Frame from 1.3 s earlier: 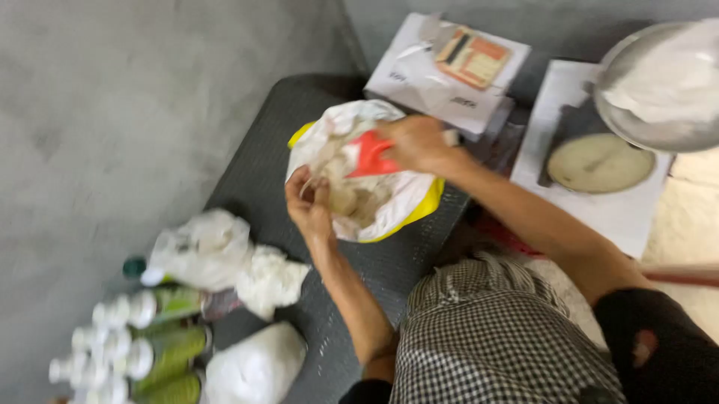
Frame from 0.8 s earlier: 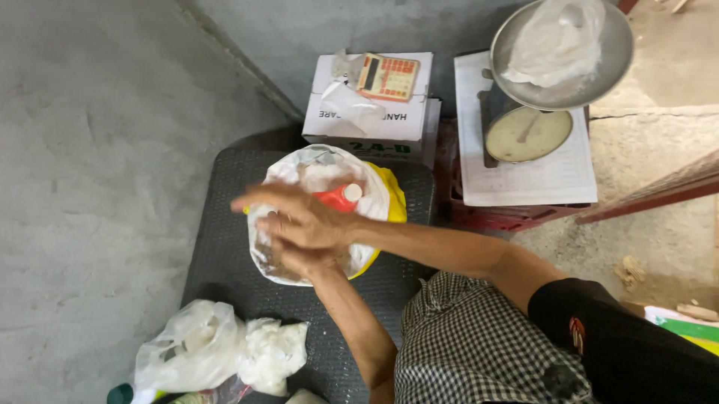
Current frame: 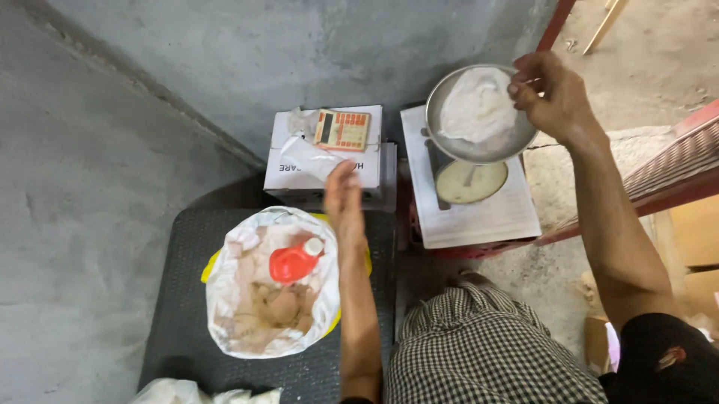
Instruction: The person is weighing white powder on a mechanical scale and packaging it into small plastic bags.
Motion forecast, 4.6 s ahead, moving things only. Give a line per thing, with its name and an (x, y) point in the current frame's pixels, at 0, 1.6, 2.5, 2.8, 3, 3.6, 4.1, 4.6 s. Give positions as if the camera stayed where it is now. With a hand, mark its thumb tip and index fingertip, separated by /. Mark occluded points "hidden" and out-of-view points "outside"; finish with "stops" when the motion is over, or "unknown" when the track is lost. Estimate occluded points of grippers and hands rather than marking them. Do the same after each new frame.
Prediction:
clear plastic bag of white powder: (477, 107) (529, 53) (539, 59) (514, 67) (515, 71) (523, 81) (511, 105) (515, 93)
left hand: (355, 181)/(348, 163) (509, 21)/(512, 17) (539, 19)/(546, 8) (499, 62)/(488, 32) (495, 110)/(481, 60) (503, 85)/(503, 96) (505, 93)/(509, 71) (500, 91)/(504, 89)
right hand: (514, 90)/(514, 69) outside (485, 117)/(488, 68) (491, 98)/(490, 60) (495, 84)/(492, 51) outside (520, 89)/(506, 51) unknown

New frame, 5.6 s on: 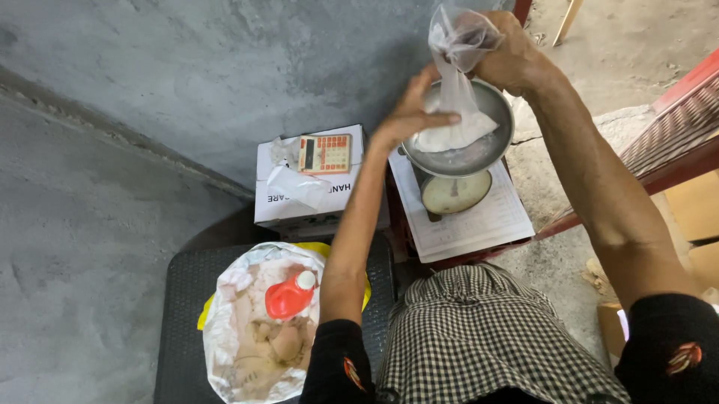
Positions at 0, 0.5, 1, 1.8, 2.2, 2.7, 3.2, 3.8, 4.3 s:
clear plastic bag of white powder: (455, 112) (465, 116) (467, 127) (457, 135) (467, 117) (463, 146) (452, 127) (441, 111) (461, 108)
left hand: (459, 121)/(436, 64) (453, 125)/(441, 81) (474, 144)/(468, 101) (465, 130)/(460, 116) (463, 106)/(463, 98) (470, 134)/(468, 129) (446, 123)/(449, 114) (438, 128)/(441, 121) (445, 125)/(443, 116)
right hand: (448, 61)/(448, 55) (493, 69)/(486, 60) (496, 101)/(481, 99) (539, 109)/(547, 100) (480, 181)/(477, 192) (503, 83)/(508, 100) (468, 113)/(473, 87) (451, 137)/(452, 123) (453, 128)/(464, 105)

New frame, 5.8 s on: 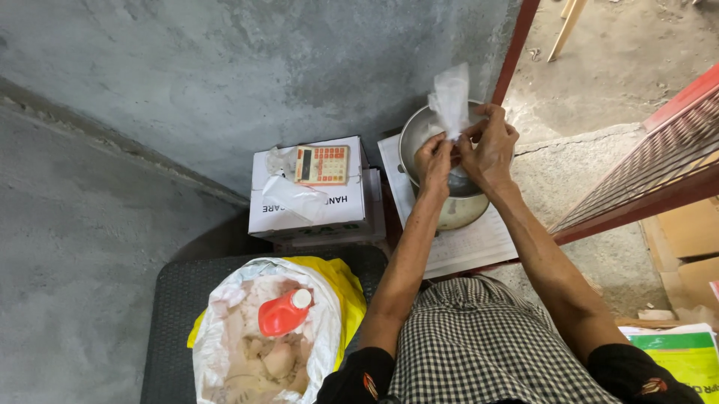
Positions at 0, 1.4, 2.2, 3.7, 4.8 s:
clear plastic bag of white powder: (452, 123) (460, 149) (475, 156) outside outside
left hand: (451, 138)/(454, 133) (449, 139)/(455, 138) (469, 148)/(461, 145) outside outside
right hand: (463, 137)/(479, 111) (469, 146)/(464, 142) (467, 125)/(468, 126) outside outside

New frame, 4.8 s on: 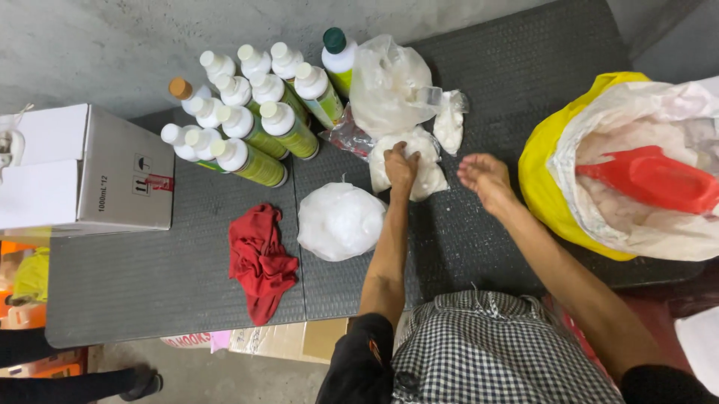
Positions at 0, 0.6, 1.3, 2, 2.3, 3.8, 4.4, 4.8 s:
small tied packet of white powder: (422, 164) (460, 160) (458, 152) stops
empty clear plastic bag: hidden hidden hidden (308, 196) (345, 195) outside outside outside
left hand: (418, 153)/(398, 138) (448, 145)/(451, 141) (350, 212)/(352, 202) (296, 222)/(301, 221) (346, 217)/(337, 216) outside outside outside
right hand: (468, 166)/(465, 160) (476, 194)/(473, 185) (378, 198)/(373, 188) (356, 222)/(355, 215) (356, 200)/(349, 184) outside outside outside

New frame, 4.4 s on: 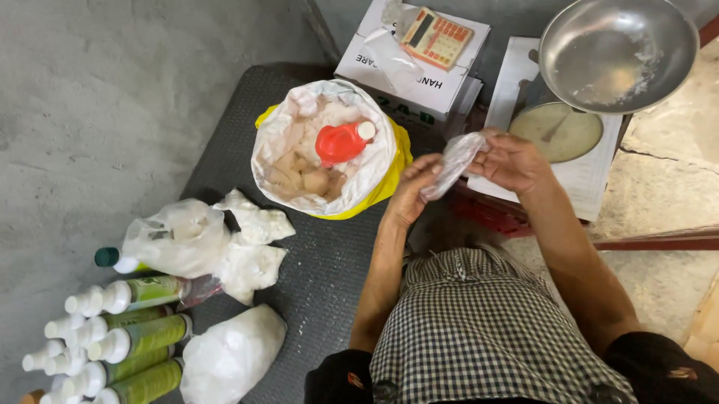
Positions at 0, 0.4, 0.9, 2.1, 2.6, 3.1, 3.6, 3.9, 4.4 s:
empty clear plastic bag: (455, 163) (468, 147) (474, 150) (462, 141) (475, 136) (587, 60) (618, 61) (609, 80) (599, 79)
left hand: (437, 171)/(441, 161) (418, 132)/(427, 135) (454, 155)/(455, 160) (436, 144)/(438, 125) (433, 144)/(443, 120) (530, 74)/(547, 35) (570, 61)/(574, 21) (568, 82)/(581, 49) (556, 93)/(580, 70)
right hand: (491, 137)/(480, 136) (500, 147)/(496, 144) (520, 116)/(508, 121) (489, 154)/(478, 131) (517, 143)/(502, 114) (618, 84)/(636, 31) (680, 70)/(690, 53) (688, 69)/(702, 53) (645, 66)/(629, 50)

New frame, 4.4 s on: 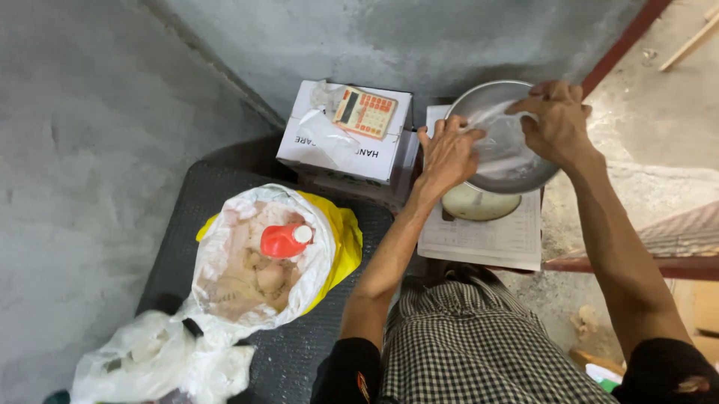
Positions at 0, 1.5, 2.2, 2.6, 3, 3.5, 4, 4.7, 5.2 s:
red plastic scoop: (284, 240) (238, 265) (209, 247) (219, 258) (225, 257) (219, 274) (217, 280) (223, 281) (219, 273)
left hand: (466, 153)/(480, 131) (179, 280)/(147, 268) (183, 252)/(173, 239) (176, 259)/(164, 244) (181, 280)/(167, 277) (176, 279)/(171, 273) (174, 280)/(169, 274) (170, 281)/(156, 274) (171, 279)/(159, 273)
right hand: (532, 123)/(515, 112) (252, 253)/(244, 236) (230, 240)/(226, 238) (243, 248)/(235, 251) (238, 242)/(239, 247) (238, 272)/(234, 264) (234, 272)/(227, 259) (243, 272)/(241, 264) (250, 266)/(249, 256)

